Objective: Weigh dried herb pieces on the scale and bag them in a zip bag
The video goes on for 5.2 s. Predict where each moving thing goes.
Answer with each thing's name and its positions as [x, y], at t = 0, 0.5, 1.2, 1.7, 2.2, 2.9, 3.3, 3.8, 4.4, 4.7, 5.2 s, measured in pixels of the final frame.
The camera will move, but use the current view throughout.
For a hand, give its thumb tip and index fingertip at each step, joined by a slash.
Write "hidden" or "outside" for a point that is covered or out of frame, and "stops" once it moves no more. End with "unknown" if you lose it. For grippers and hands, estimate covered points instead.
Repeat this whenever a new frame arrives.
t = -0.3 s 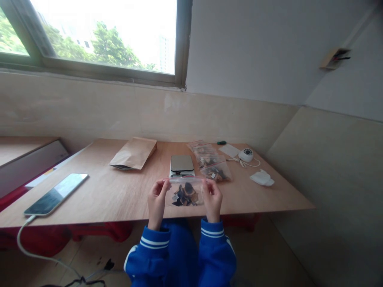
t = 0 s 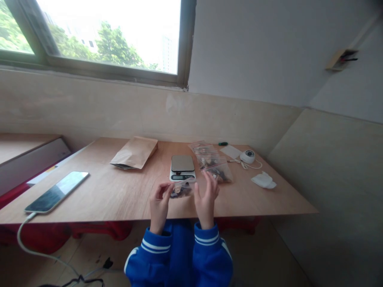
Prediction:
clear zip bag of dried herbs: [182, 190] [182, 195] [184, 198] [180, 198] [181, 198] [183, 198] [183, 196] [182, 195] [181, 197] [181, 196] [180, 199]
left hand: [172, 186]/[172, 185] [180, 190]/[181, 187] [179, 192]/[185, 182] [173, 189]/[179, 184] [179, 189]/[181, 188] [179, 190]/[182, 189] [175, 189]/[177, 187] [178, 190]/[181, 188] [173, 190]/[176, 189] [173, 189]/[175, 188] [170, 188]/[171, 187]
right hand: [197, 184]/[200, 174] [188, 186]/[183, 190] [190, 187]/[185, 191] [183, 188]/[181, 187] [185, 189]/[183, 187] [188, 190]/[185, 188] [194, 189]/[186, 192] [185, 189]/[183, 189] [190, 191]/[184, 193] [192, 191]/[184, 190] [189, 193]/[187, 196]

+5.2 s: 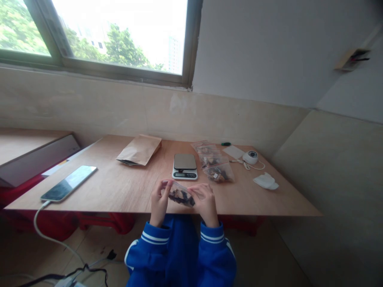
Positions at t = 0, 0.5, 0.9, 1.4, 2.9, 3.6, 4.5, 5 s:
clear zip bag of dried herbs: [181, 195] [187, 191] [185, 192] [181, 192] [177, 194] [220, 195] [219, 178] [220, 179]
left hand: [172, 183]/[173, 183] [181, 187]/[182, 186] [183, 188]/[186, 188] [170, 185]/[172, 184] [154, 181]/[157, 184] [163, 185]/[162, 192] [149, 184]/[146, 191] [152, 181]/[152, 185]
right hand: [190, 189]/[188, 192] [196, 186]/[194, 184] [191, 186]/[186, 190] [191, 187]/[188, 190] [191, 190]/[188, 187] [234, 192]/[233, 191] [225, 177]/[230, 173] [227, 178]/[230, 175]

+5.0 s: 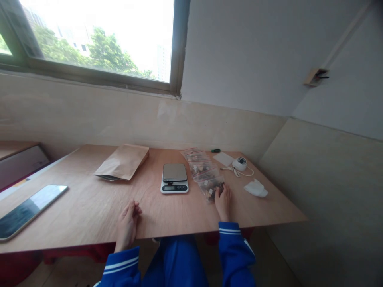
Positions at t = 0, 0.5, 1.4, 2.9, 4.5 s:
clear zip bag of dried herbs: [212, 190] [212, 190] [212, 193] [209, 195] [208, 196]
brown paper pouch with red label: [123, 162] [123, 162] [123, 163] [128, 174] [129, 200]
left hand: [136, 201]/[137, 205] [137, 204]/[134, 218] [112, 178]/[118, 172] [131, 136]/[134, 135] [171, 189]/[172, 191]
right hand: [219, 188]/[222, 185] [219, 190]/[222, 188] [218, 192]/[220, 193] [219, 191]/[221, 194] [221, 191]/[223, 190]

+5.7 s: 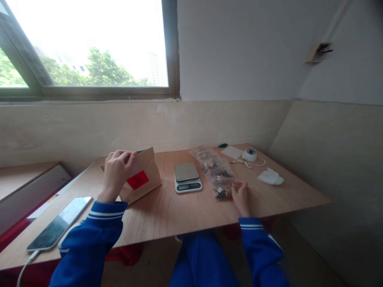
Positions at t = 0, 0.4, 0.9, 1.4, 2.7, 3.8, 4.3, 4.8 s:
clear zip bag of dried herbs: [223, 191] [223, 191] [218, 197] [175, 209] [163, 212] [172, 203] [166, 196] [166, 198]
brown paper pouch with red label: [138, 175] [146, 175] [152, 175] [147, 176] stops
left hand: [135, 155]/[136, 156] [144, 162]/[144, 162] [154, 171]/[156, 165] [164, 205]/[167, 209] [174, 212]/[177, 222] [163, 200]/[164, 192] [156, 195]/[158, 188] [155, 196]/[161, 188]
right hand: [234, 184]/[237, 183] [235, 186]/[242, 177] [223, 187]/[220, 184] [180, 201]/[177, 204] [174, 205]/[175, 213] [186, 190]/[185, 185] [161, 199]/[155, 185] [160, 204]/[157, 194]

